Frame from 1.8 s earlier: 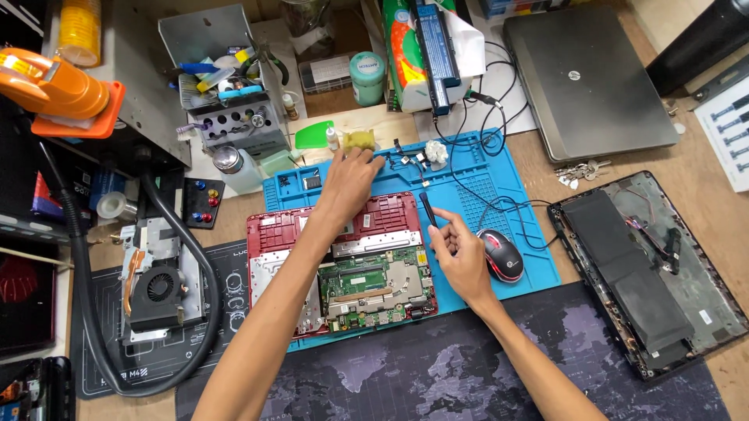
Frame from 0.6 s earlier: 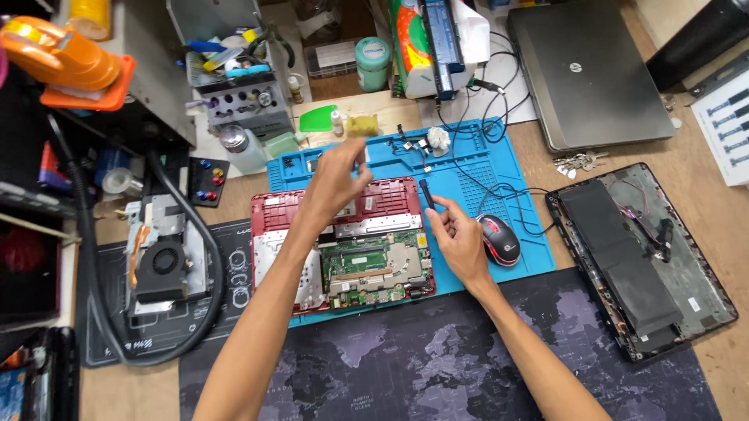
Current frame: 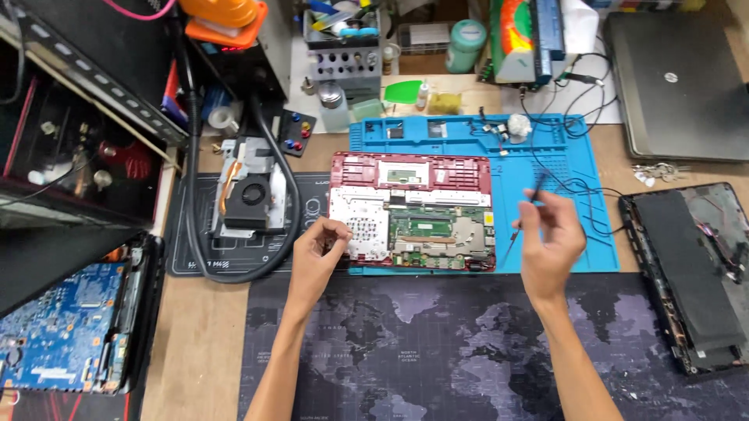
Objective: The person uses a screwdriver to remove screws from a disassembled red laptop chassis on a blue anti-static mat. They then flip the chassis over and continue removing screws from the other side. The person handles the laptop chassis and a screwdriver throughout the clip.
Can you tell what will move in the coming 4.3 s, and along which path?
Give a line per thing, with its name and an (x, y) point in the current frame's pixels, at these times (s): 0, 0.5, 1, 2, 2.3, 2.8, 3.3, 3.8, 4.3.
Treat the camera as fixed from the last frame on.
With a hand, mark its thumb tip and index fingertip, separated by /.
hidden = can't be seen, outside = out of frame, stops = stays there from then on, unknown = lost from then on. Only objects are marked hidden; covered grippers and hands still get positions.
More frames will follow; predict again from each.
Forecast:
black precision screwdriver: (527, 210) (447, 236) (438, 240) (318, 244) (323, 241) (332, 242) (331, 241) (322, 234) (320, 234)
left hand: (350, 238)/(349, 239) (355, 257)/(349, 256) (352, 258)/(345, 257) (304, 262)/(313, 228) (305, 264)/(318, 230) stops
right hand: (526, 201)/(526, 191) (460, 235)/(474, 221) (449, 240)/(462, 228) (325, 251)/(324, 233) (337, 242)/(335, 225) (333, 249)/(339, 231) (328, 248)/(337, 237) (326, 237)/(324, 230) (326, 236)/(322, 227)

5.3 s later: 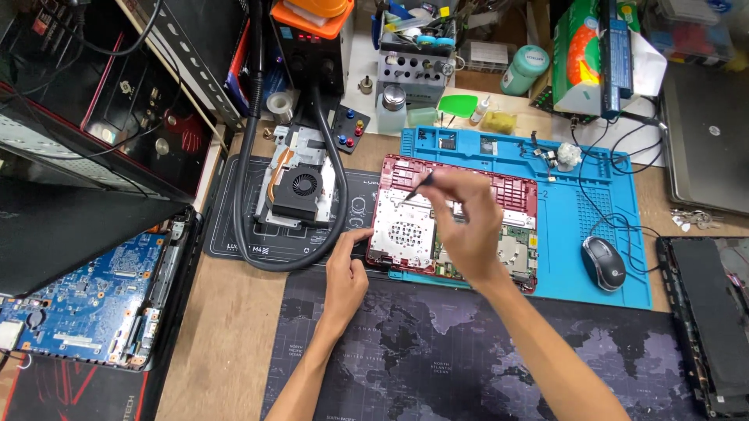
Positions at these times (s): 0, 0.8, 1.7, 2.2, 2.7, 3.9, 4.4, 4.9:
red laptop chassis: (453, 222) (453, 222) (453, 222) (462, 238) (458, 271) (477, 256) (467, 255) (465, 235)
black precision screwdriver: (419, 187) (392, 70) (387, 80) stops
left hand: (351, 267)/(375, 233) (354, 261)/(373, 231) (380, 251)/(387, 227) (392, 250)/(390, 225) (427, 289)/(409, 250) (429, 272)/(419, 251) (442, 199)/(422, 208) (473, 180)/(461, 175)
right hand: (428, 187)/(434, 177) (394, 82)/(394, 78) (528, 259)/(535, 238) (533, 256)/(541, 251) (544, 257)/(546, 250) (544, 266)/(535, 260) (486, 323)/(477, 317) (476, 298)/(461, 297)

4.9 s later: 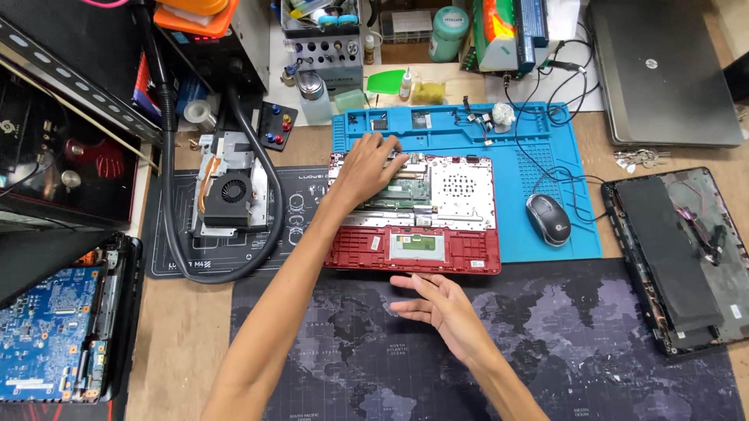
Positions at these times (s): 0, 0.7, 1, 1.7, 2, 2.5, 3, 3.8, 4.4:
black laptop speaker: (715, 240) (715, 240) (715, 240) (715, 240) (717, 238) (730, 228) (575, 183) (480, 210) (369, 189)
black laptop speaker: (703, 242) (703, 242) (703, 242) (703, 242) (702, 229) (718, 216) (608, 181) (542, 244) (542, 204)
left hand: (406, 158)/(396, 154) (408, 174)/(413, 170) (473, 221)/(475, 209) (506, 232)/(482, 205) (510, 232)/(491, 206) (562, 222)/(553, 193) (604, 215)/(589, 171) (478, 214)/(507, 204) (378, 192)/(369, 177)
right hand: (414, 278)/(404, 278) (420, 271)/(400, 289) (420, 286)/(415, 312) (705, 237)/(728, 234) (702, 237)/(715, 228) (715, 216)/(725, 209) (606, 188)/(597, 176) (547, 250)/(527, 246) (561, 206)/(535, 189)

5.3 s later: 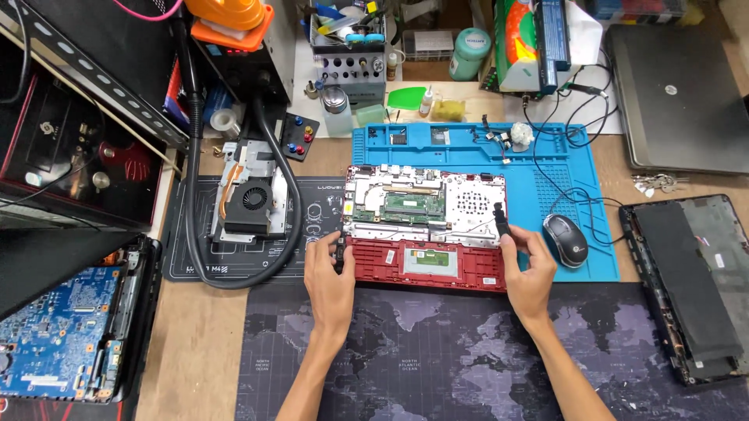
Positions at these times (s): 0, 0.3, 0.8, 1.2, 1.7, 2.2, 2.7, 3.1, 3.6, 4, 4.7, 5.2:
left hand: (347, 249)/(340, 234) (351, 245)/(346, 234) (351, 246)/(346, 234) (347, 242)/(349, 237) (343, 262)/(347, 234) (344, 260)/(347, 234) (344, 260)/(346, 232) (347, 260)/(344, 234) (333, 200)/(341, 192) (321, 191)/(336, 187) stops
right hand: (506, 236)/(504, 228) (506, 237)/(505, 229) (507, 237)/(506, 227) (508, 237)/(507, 229) (510, 237)/(508, 229) (508, 237)/(507, 228) (502, 237)/(502, 226) (501, 238)/(507, 223) (433, 241)/(430, 233) (351, 152)/(353, 147) (350, 84)/(355, 61) (387, 60)/(387, 58)

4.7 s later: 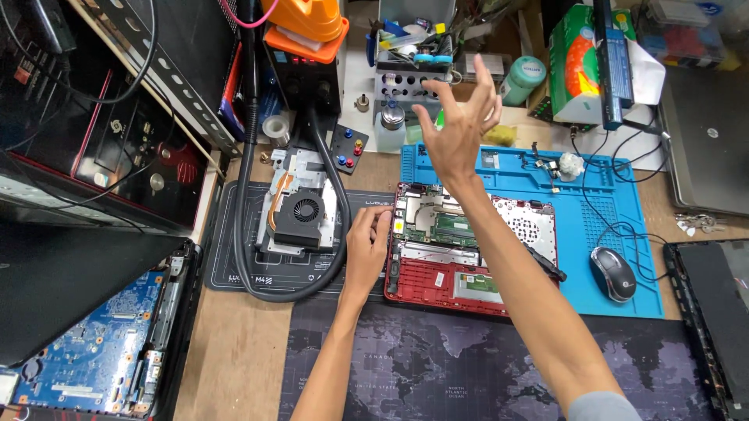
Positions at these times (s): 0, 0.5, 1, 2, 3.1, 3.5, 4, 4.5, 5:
metal tweezers: hidden (477, 96) (474, 257) (476, 279) (447, 263) stops
left hand: (386, 215)/(394, 212) (385, 215)/(394, 213) (384, 216)/(392, 214) (410, 289)/(406, 261) (408, 286)/(407, 262) (411, 284)/(409, 265) (409, 283)/(410, 265) (404, 280)/(407, 263) (401, 276)/(403, 263)
right hand: (416, 105)/(426, 84) (488, 93)/(489, 92) (464, 262)/(450, 259) (459, 284)/(447, 271) (436, 267)/(435, 264) stops

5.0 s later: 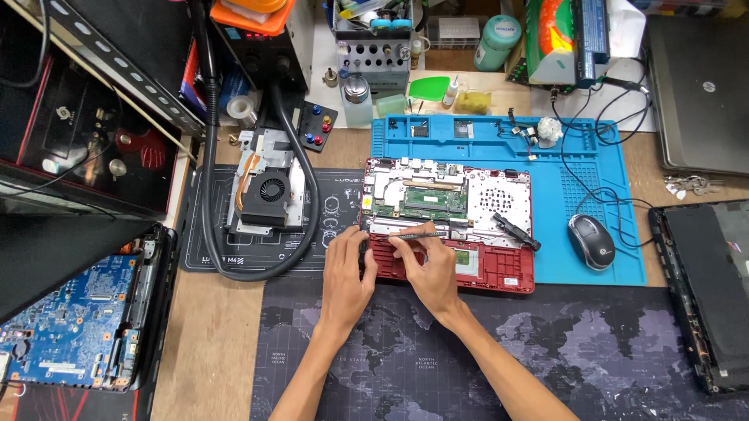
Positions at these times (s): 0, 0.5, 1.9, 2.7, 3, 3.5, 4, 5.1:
black laptop speaker: (516, 232) (516, 232) (516, 232) (516, 232) (516, 229) (537, 240) stops
metal tweezers: (410, 236) (416, 229) (408, 231) (520, 247) (526, 217) (540, 236) (487, 228) (448, 242)
left hand: (368, 252)/(369, 239) (369, 251)/(369, 239) (371, 250)/(369, 238) (386, 256)/(385, 237) stops
right hand: (394, 239)/(398, 237) (398, 235)/(402, 234) (395, 237)/(391, 233) (492, 244)/(493, 241) (510, 233)/(519, 223) (531, 247)/(543, 238) (481, 241)/(477, 224) (434, 245)/(436, 240)

